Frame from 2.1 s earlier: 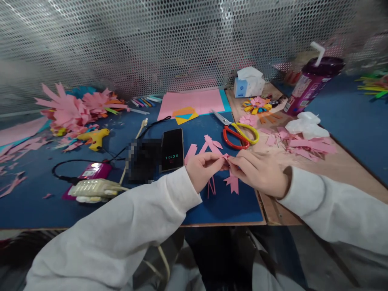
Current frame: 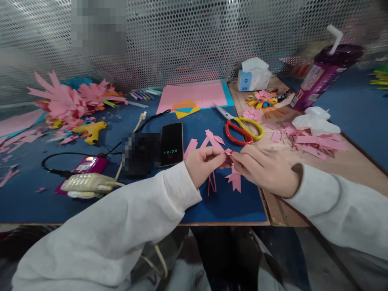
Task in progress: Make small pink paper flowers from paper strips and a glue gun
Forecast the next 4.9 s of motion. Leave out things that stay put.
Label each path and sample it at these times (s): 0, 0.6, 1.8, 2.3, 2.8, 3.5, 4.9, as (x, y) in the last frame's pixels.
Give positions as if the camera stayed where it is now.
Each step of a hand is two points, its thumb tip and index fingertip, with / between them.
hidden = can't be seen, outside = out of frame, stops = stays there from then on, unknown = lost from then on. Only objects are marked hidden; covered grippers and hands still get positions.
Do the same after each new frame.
right hand: (236, 160)/(235, 160) (238, 158)/(233, 155) (239, 160)/(231, 153) (239, 161)/(231, 155) stops

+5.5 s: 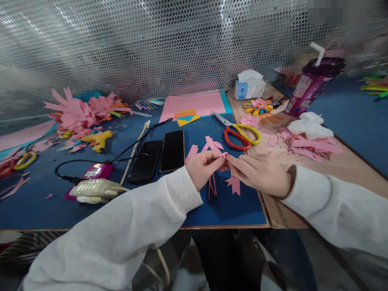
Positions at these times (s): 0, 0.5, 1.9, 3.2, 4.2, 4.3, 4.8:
small folded pink paper strip: (225, 155) (225, 156) (231, 162) (230, 163) (233, 173) (232, 169) (229, 158)
left hand: (230, 159)/(227, 162) (232, 159)/(227, 161) (233, 163)/(227, 166) (233, 164)/(229, 166) (239, 175)/(228, 175) (237, 171)/(227, 171) (229, 159)/(225, 161)
right hand: (231, 166)/(228, 158) (233, 167)/(228, 159) (234, 160)/(240, 168) (232, 163)/(238, 170) (232, 169)/(239, 176) (230, 164)/(235, 171) (228, 158)/(229, 160)

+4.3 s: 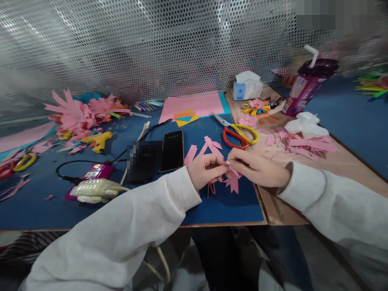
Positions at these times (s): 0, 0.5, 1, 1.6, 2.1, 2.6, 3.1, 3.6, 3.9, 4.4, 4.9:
small folded pink paper strip: (230, 167) (227, 157) (224, 156) (223, 155) (225, 157) stops
left hand: (235, 169)/(225, 169) (227, 158)/(224, 160) (222, 152)/(230, 158) (223, 153)/(229, 156) (225, 157)/(229, 158) (225, 157)/(228, 160) (224, 158)/(226, 160) (223, 157)/(226, 160) stops
right hand: (228, 163)/(233, 169) (226, 157)/(228, 159) (233, 163)/(231, 162) (230, 157)/(227, 158) (228, 157)/(229, 156) (227, 156)/(228, 159) (231, 150)/(230, 155) (225, 159)/(229, 160) (224, 159)/(229, 160) (225, 159)/(234, 162) (228, 154)/(234, 163)

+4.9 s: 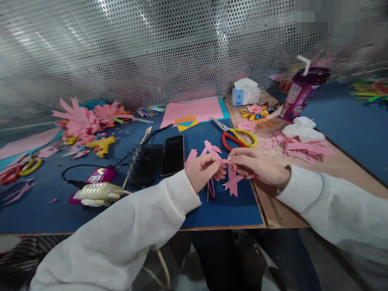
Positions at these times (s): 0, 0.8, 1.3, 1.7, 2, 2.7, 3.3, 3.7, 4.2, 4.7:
small folded pink paper strip: (226, 162) (225, 164) (226, 164) (225, 165) (225, 166) (227, 170) (227, 163) (227, 166) (230, 169) (229, 170)
left hand: (223, 162)/(224, 167) (227, 162)/(224, 169) (226, 163)/(224, 171) (228, 164)/(224, 172) (229, 166)/(224, 172) (231, 167)/(225, 174) (228, 170)/(230, 161) (229, 169)/(225, 167) (234, 175)/(228, 172) (232, 183)/(229, 177)
right hand: (226, 158)/(233, 166) (224, 166)/(234, 171) (226, 165)/(235, 172) (227, 167)/(233, 173) (227, 169)/(233, 176) (226, 172)/(231, 180) (231, 166)/(239, 173) (225, 170)/(235, 180) (231, 171)/(242, 176) (230, 175)/(245, 180)

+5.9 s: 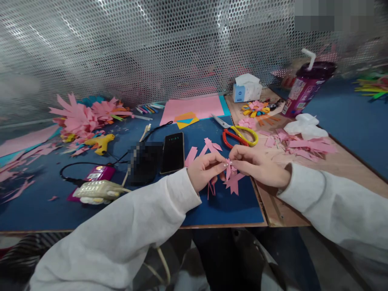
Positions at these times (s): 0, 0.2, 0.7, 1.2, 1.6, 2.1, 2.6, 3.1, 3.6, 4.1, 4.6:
small folded pink paper strip: (229, 167) (229, 167) (229, 167) (229, 165) (227, 163) (227, 164) (226, 165) (225, 163) (223, 161) stops
left hand: (232, 164)/(226, 168) (232, 165)/(226, 169) (232, 165)/(227, 168) (230, 165)/(226, 167) (227, 164)/(227, 167) (226, 164)/(227, 166) (226, 165)/(225, 167) (224, 164)/(225, 167) (223, 160)/(223, 164) stops
right hand: (230, 163)/(236, 166) (230, 163)/(235, 166) (230, 162)/(235, 167) (232, 165)/(232, 163) (230, 165)/(229, 163) (228, 165)/(229, 165) (227, 167)/(229, 166) (229, 164)/(229, 165) (229, 169)/(228, 169) (232, 170)/(226, 165) (230, 169)/(225, 165)

